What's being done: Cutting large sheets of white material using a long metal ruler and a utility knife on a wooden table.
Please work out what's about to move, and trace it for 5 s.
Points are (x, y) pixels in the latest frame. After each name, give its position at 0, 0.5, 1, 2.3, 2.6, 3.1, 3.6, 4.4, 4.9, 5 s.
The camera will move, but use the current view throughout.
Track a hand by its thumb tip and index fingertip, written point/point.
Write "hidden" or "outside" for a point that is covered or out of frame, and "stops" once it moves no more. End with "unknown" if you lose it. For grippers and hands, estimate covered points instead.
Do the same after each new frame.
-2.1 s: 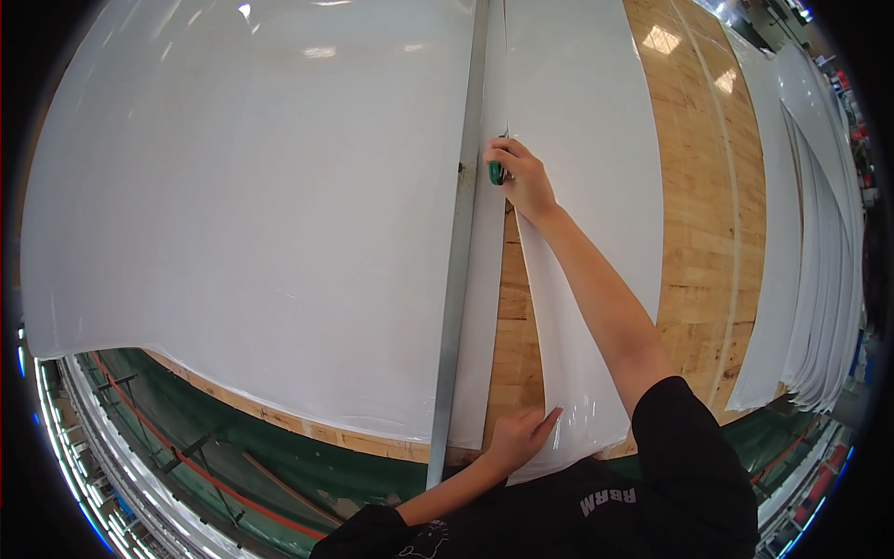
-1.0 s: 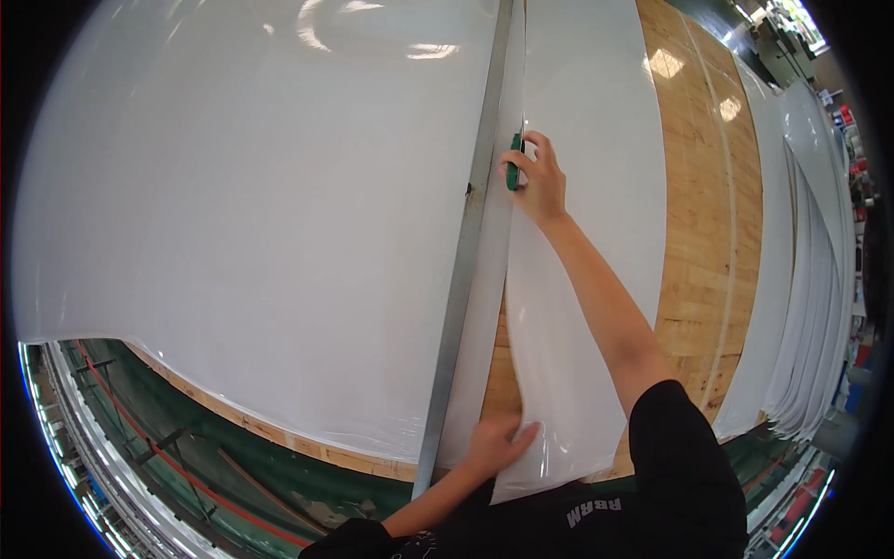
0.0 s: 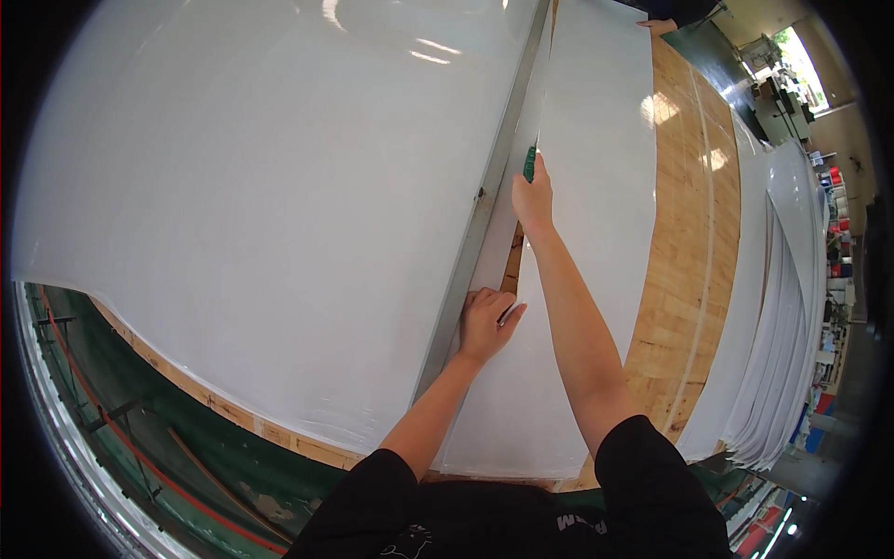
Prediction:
green utility knife: (531, 164) (541, 148) (540, 137) (545, 124) (547, 116) (677, 114) (591, 523) hidden hidden hidden
narrow white sheet strip: (596, 203) (603, 201) (600, 199) (607, 189) (607, 188) (598, 196) (619, 210) (719, 358) (761, 328) (758, 314)
left hand: (522, 306)/(512, 308) (523, 310)/(514, 310) (523, 311)/(514, 312) (526, 313)/(516, 314) (525, 313)/(517, 314) (528, 315)/(518, 315) (522, 335)/(508, 305) (635, 476)/(636, 456) (516, 501)/(511, 488) (457, 518)/(453, 510)
right hand: (521, 179)/(535, 155) (535, 162)/(541, 145) (528, 146)/(540, 129) (536, 132)/(547, 120) (537, 123)/(549, 115) (643, 155)/(673, 126) (566, 515)/(575, 517) (682, 513)/(683, 505) (719, 445)/(722, 445) (735, 437)/(740, 436)

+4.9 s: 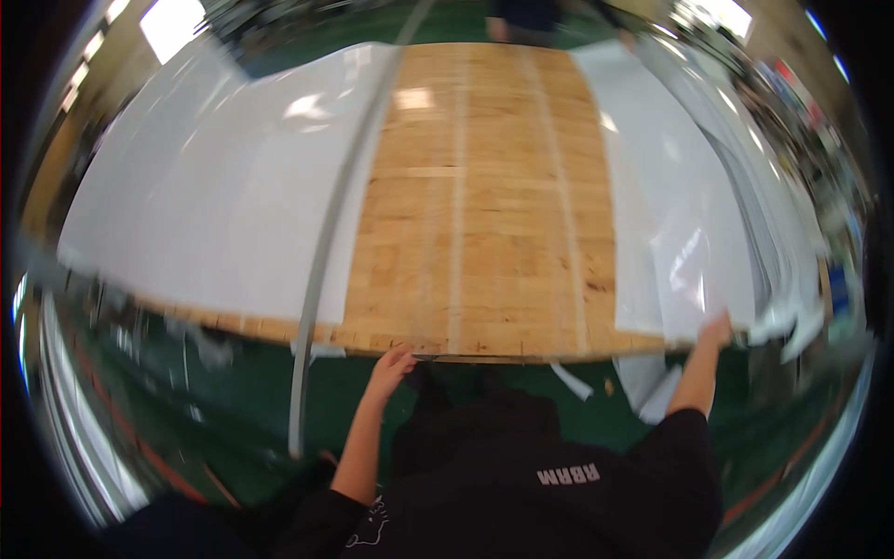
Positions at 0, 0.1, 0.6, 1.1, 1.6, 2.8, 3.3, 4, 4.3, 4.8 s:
green utility knife: hidden hidden hidden hidden (566, 257) (352, 319) (346, 319) (346, 318) (344, 314) (322, 328)
long metal ruler: (328, 224) (328, 224) (328, 224) (328, 224) (328, 224) (312, 210) (297, 181) (290, 232) (300, 249) (307, 234)
narrow white sheet strip: (677, 182) (674, 177) (647, 189) (632, 161) stops
left hand: (409, 355)/(411, 353) (370, 391)/(372, 390) (402, 463)/(403, 467) (390, 465)/(394, 467) (333, 419)/(321, 414) (309, 377)/(301, 375) (302, 373)/(296, 374) (294, 352)/(310, 362) (307, 353)/(315, 354) (310, 349)/(308, 342)
right hand: (712, 315)/(720, 315) (732, 301)/(741, 298) (692, 360)/(691, 361) (651, 365)/(647, 360) (541, 270)/(557, 252) (346, 336)/(351, 317) (342, 336)/(344, 321) (344, 333)/(341, 321) (342, 329)/(339, 312) (323, 336)/(306, 317)

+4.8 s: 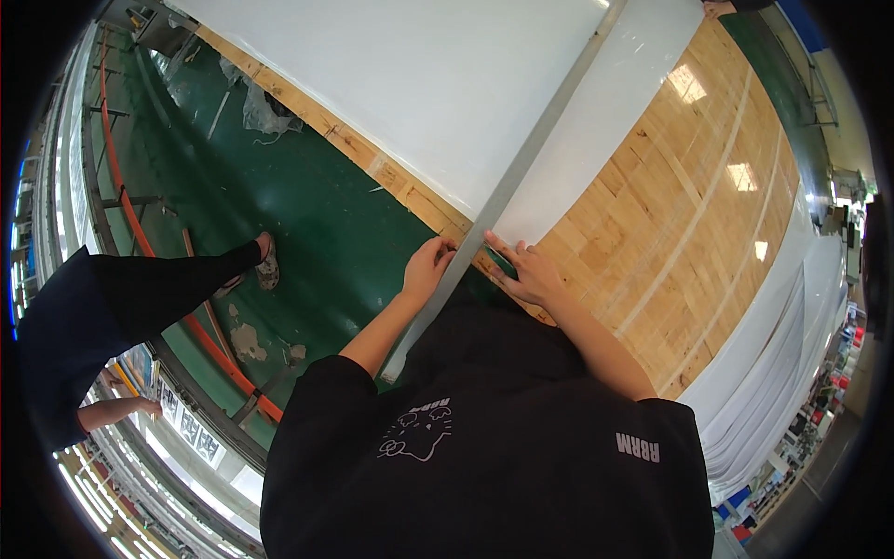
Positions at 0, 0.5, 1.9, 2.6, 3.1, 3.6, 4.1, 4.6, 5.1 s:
green utility knife: (503, 263) (504, 267) (509, 265) (519, 258) (526, 257) (521, 260) (518, 257) (551, 279) (572, 335)
long metal ruler: (548, 123) (578, 116) (483, 71) (478, 55) (482, 50) (512, 28) (528, 19) (483, 53) (461, 71)
left hand: (453, 255)/(453, 242) (471, 265)/(463, 250) (368, 185)/(352, 205) (358, 171)/(345, 185) (359, 174)/(349, 188) (357, 175)/(348, 192) (354, 173)/(347, 182) (360, 180)/(350, 199) (360, 182)/(351, 201)
right hand: (495, 270)/(489, 232) (501, 278)/(490, 242) (506, 279)/(503, 241) (512, 274)/(517, 241) (515, 272)/(525, 240) (512, 269)/(523, 237) (507, 271)/(519, 239) (523, 279)/(526, 266) (560, 314)/(548, 318)

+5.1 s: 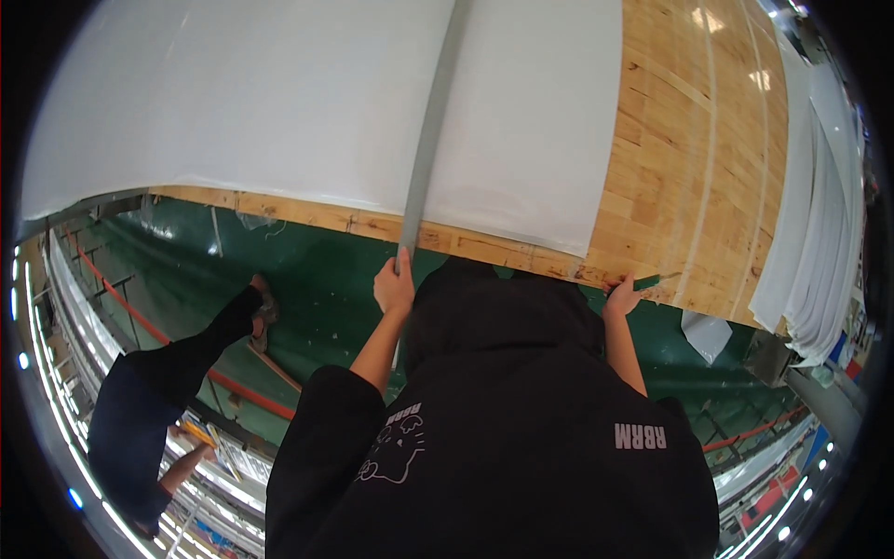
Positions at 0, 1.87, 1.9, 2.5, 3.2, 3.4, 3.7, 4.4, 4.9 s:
green utility knife: (648, 282) (631, 83) (626, 67) outside outside outside outside (485, 102) (453, 206)
long metal ruler: (437, 101) (469, 12) (469, 11) (472, 32) (484, 43) (487, 41) (488, 39) (457, 55) (438, 113)
left hand: (402, 250)/(401, 267) (409, 265)/(406, 283) (409, 266)/(406, 284) (407, 289)/(403, 310) (409, 297)/(406, 314) (411, 296)/(407, 313) (416, 288)/(409, 297) (419, 256)/(415, 270) (414, 245)/(413, 265)
right hand: (631, 269)/(621, 275) (647, 112)/(650, 105) (645, 94)/(647, 86) outside outside outside outside (475, 102)/(481, 100) (453, 215)/(456, 190)

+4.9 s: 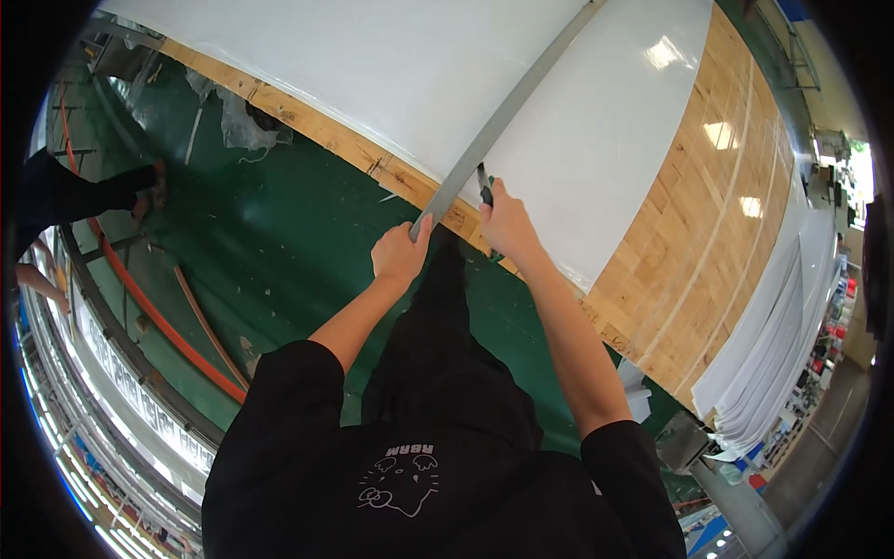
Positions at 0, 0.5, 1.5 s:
green utility knife: (487, 196) (471, 229) (629, 13)
long metal ruler: (513, 103) (545, 64) (584, 54)
left hand: (429, 219)/(412, 241) (405, 220)/(404, 238) (396, 268)/(398, 278)
right hand: (486, 204)/(496, 182) (477, 235)/(488, 204) (622, 5)/(621, 7)

